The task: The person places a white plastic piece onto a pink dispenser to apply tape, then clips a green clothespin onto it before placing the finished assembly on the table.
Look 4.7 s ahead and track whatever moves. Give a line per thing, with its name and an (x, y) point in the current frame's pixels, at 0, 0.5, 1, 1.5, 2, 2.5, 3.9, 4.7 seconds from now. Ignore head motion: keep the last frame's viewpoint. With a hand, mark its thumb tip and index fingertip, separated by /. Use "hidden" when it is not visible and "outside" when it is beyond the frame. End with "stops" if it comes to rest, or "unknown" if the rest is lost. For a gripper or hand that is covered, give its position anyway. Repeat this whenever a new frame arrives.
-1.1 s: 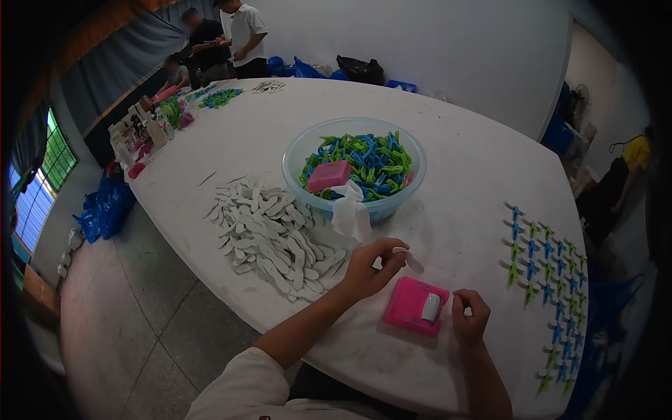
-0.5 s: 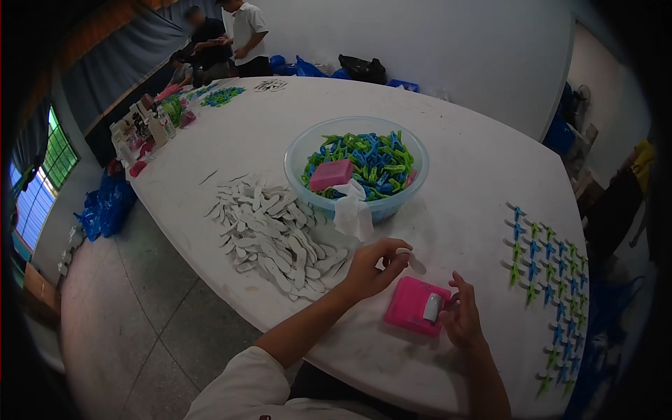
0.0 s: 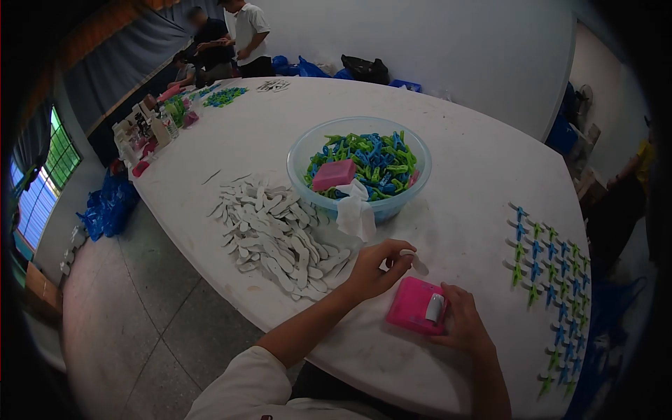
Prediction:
flat white plastic piece: (415, 260) (415, 261) (423, 269) (435, 286) (438, 284) (440, 285) (433, 291) (439, 296)
left hand: (407, 259)/(410, 248) (408, 260)/(412, 250) (413, 264)/(417, 254) (430, 289)/(436, 278) (426, 282)/(432, 272) (431, 288)/(442, 278) (420, 291)/(432, 285) (422, 297)/(433, 291)
right hand: (426, 341)/(444, 286) (427, 338)/(443, 286) (439, 318)/(461, 277) (446, 292)/(443, 283) (443, 290)/(443, 284) (440, 293)/(443, 286) (445, 298)/(443, 288) (450, 301)/(450, 295)

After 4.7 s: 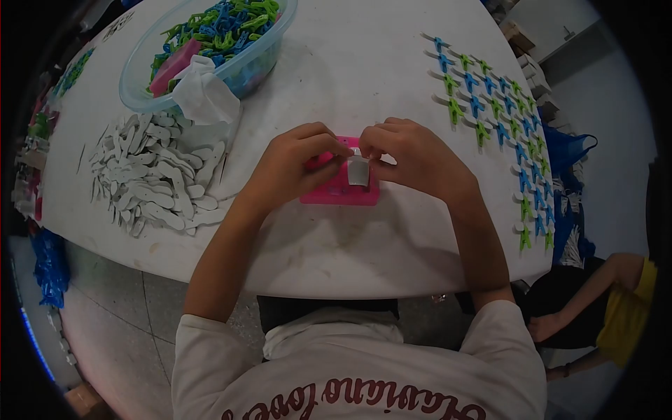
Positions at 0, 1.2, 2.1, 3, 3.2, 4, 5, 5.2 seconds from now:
flat white plastic piece: (358, 157) (360, 146) (359, 154) (352, 148) (351, 148) (345, 145) (355, 152) (359, 152)
left hand: (334, 166)/(346, 154) (333, 138)/(338, 129) (333, 158)/(342, 146) (343, 160)/(339, 150) (342, 160)/(335, 151) (335, 153)/(325, 103) (339, 157)/(349, 121) (342, 161)/(347, 127)
right hand: (377, 160)/(374, 152) (378, 141)/(368, 128) (378, 156)/(375, 151) (356, 154)/(339, 120) (366, 156)/(341, 110) (361, 156)/(340, 116) (382, 162)/(359, 126) (389, 160)/(366, 124)

